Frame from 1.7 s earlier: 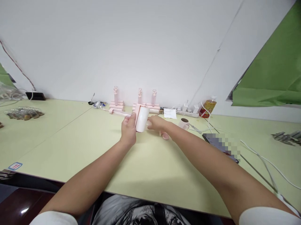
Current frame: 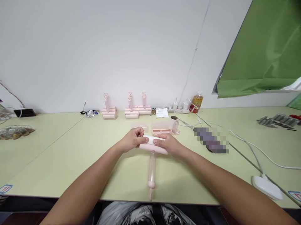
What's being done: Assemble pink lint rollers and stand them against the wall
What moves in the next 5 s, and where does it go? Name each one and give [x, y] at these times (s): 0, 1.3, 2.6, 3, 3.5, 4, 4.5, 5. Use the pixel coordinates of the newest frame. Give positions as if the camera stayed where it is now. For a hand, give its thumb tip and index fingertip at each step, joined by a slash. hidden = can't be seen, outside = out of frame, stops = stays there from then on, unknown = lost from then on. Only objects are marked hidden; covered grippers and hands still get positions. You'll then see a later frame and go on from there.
pink roller head frame: [153, 148] [151, 152] [154, 158] stops
clear handle tube: [152, 167] [152, 168] [155, 175] stops
pink handle cap with loop: [151, 187] [154, 185] [157, 195] stops
pink round end cap: hidden hidden [140, 138] [141, 135] [141, 135] [141, 140] [136, 140] [135, 142]
left hand: [150, 139]/[141, 138] [146, 148]/[146, 140] [143, 138]/[140, 135] [144, 139]/[141, 133] [144, 138]/[142, 133] [144, 142]/[140, 138] [141, 145]/[137, 141] [139, 147]/[139, 144]
right hand: [153, 140]/[152, 143] [154, 144]/[150, 141] [158, 142]/[153, 137] [158, 142]/[153, 137] [159, 142]/[152, 136] [159, 140]/[154, 136] [160, 142]/[155, 136] [160, 145]/[155, 139]

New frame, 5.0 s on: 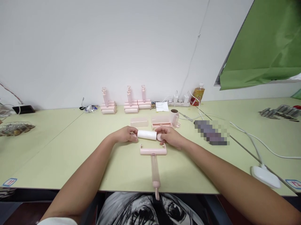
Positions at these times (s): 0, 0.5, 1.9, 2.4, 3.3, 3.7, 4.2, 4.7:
white adhesive roll: [147, 134] [148, 135] [124, 115] [123, 120] [121, 118] stops
pink roller head frame: [153, 151] [153, 151] [153, 151] [153, 151] [152, 151] [151, 153] [151, 129] [155, 139]
clear handle tube: [154, 168] [154, 168] [154, 168] [154, 168] [155, 168] [154, 172] [144, 147] [145, 140]
pink handle cap with loop: [156, 186] [156, 186] [156, 186] [156, 186] [157, 187] [156, 193] [136, 157] hidden
pink round end cap: [159, 137] [160, 137] [158, 138] [151, 137] stops
left hand: [139, 141]/[139, 137] [136, 143]/[141, 136] [119, 112]/[118, 114] [122, 119]/[122, 113] [140, 136]/[140, 138] [139, 129]/[138, 132] [155, 143]/[152, 143] [154, 143]/[156, 143]
right hand: [159, 138]/[155, 132] [160, 138]/[154, 133] [159, 138]/[153, 134] [157, 139]/[151, 138] [156, 148]/[151, 146] [153, 155]/[155, 158] [155, 134]/[154, 137] [153, 138]/[149, 135]

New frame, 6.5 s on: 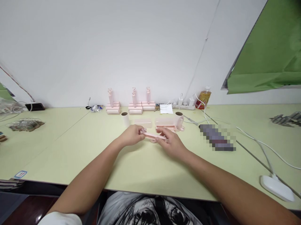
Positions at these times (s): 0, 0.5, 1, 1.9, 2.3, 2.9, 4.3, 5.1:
pink roller head frame: [155, 137] [144, 128] stops
clear handle tube: hidden hidden hidden hidden hidden [153, 140] [166, 131] [161, 141]
pink round end cap: [153, 141] [153, 139] [148, 137] [147, 135] [146, 134] hidden hidden hidden
left hand: [144, 137]/[143, 138] [134, 128]/[134, 125] [140, 132]/[135, 131] [138, 131]/[134, 133] [139, 134]/[134, 134] [154, 146]/[153, 144] [149, 133]/[146, 133] [148, 139]/[149, 137]
right hand: [157, 138]/[156, 132] [148, 154]/[147, 149] [148, 157]/[144, 146] [147, 156]/[144, 145] [147, 156]/[144, 144] [151, 141]/[159, 146] [169, 130]/[170, 138] [160, 133]/[163, 134]

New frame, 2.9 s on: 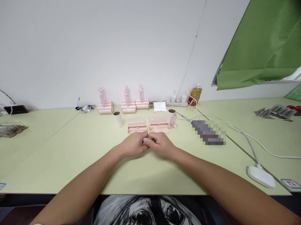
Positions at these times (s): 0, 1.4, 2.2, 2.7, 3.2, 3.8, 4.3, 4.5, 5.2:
clear handle tube: [147, 139] [159, 129] [155, 140] [153, 140] [151, 141] [146, 143] [122, 123] stops
pink handle cap with loop: hidden [140, 128] [140, 134] [131, 121] [135, 136] [135, 137] [134, 139] [134, 139] [129, 134]
left hand: [148, 145]/[147, 144] [142, 133]/[140, 133] [142, 138]/[143, 136] [133, 122]/[132, 124] [136, 139]/[134, 140] [148, 140]/[146, 139] [123, 119]/[120, 120] [124, 120]/[121, 120] [130, 135]/[126, 137]
right hand: [145, 140]/[153, 145] [162, 128]/[163, 136] [154, 131]/[157, 132] [150, 141]/[154, 140] [150, 145]/[156, 145] [145, 151]/[146, 147] [147, 148]/[144, 144] stops

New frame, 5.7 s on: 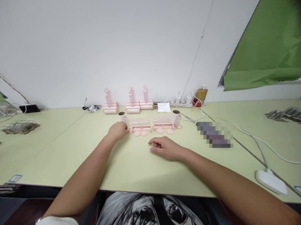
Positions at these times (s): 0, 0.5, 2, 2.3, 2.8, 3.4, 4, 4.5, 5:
pink lint roller: [133, 107] [133, 107] [154, 130] [134, 119] [135, 120] [160, 138] [161, 159] [165, 143] [165, 162]
translucent roller cover: hidden hidden [165, 132] [164, 122] [154, 138] hidden hidden [151, 136] [151, 136]
left hand: [128, 132]/[126, 133] [128, 101]/[127, 99] [152, 130]/[150, 131] [133, 117]/[131, 125] [133, 118]/[131, 126] [155, 143]/[160, 134] [156, 147]/[151, 143] [144, 129]/[142, 132] [131, 128]/[131, 128]
right hand: [152, 149]/[149, 146] [151, 148]/[148, 146] [153, 144]/[150, 133] [159, 132]/[162, 121] [160, 143]/[155, 132] [164, 128]/[162, 126] [154, 152]/[150, 147] [160, 133]/[158, 134] [168, 144]/[168, 145]

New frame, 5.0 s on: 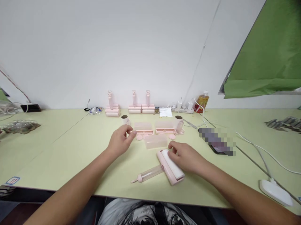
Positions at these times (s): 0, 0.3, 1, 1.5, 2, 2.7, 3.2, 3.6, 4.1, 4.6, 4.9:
pink roller head frame: [144, 132] [144, 132] [147, 131] [147, 125] [143, 125] stops
translucent roller cover: [143, 126] [143, 126] [146, 125] [147, 120] [143, 121] stops
pink roller head frame: [166, 131] [166, 131] [162, 130] [159, 126] [161, 125] stops
translucent roller cover: [165, 124] [165, 124] [161, 124] [159, 120] stops
white adhesive roll: [178, 123] [178, 123] [178, 123] [178, 123] [178, 123] [178, 123] [178, 123] [178, 123] [178, 123] [170, 120] [169, 120]
left hand: [135, 132]/[134, 132] [137, 139]/[141, 135] [141, 132]/[147, 125] [143, 125]/[148, 120] [153, 139]/[151, 139] [157, 135]/[151, 134] unknown
right hand: [170, 150]/[170, 151] [184, 134]/[182, 134] [164, 131]/[159, 124] [162, 126]/[157, 120] [166, 136]/[163, 137] [154, 125]/[151, 130] [154, 123]/[152, 129] [180, 118]/[176, 118] [173, 140]/[175, 131] [172, 140]/[175, 131] [171, 138]/[174, 129]

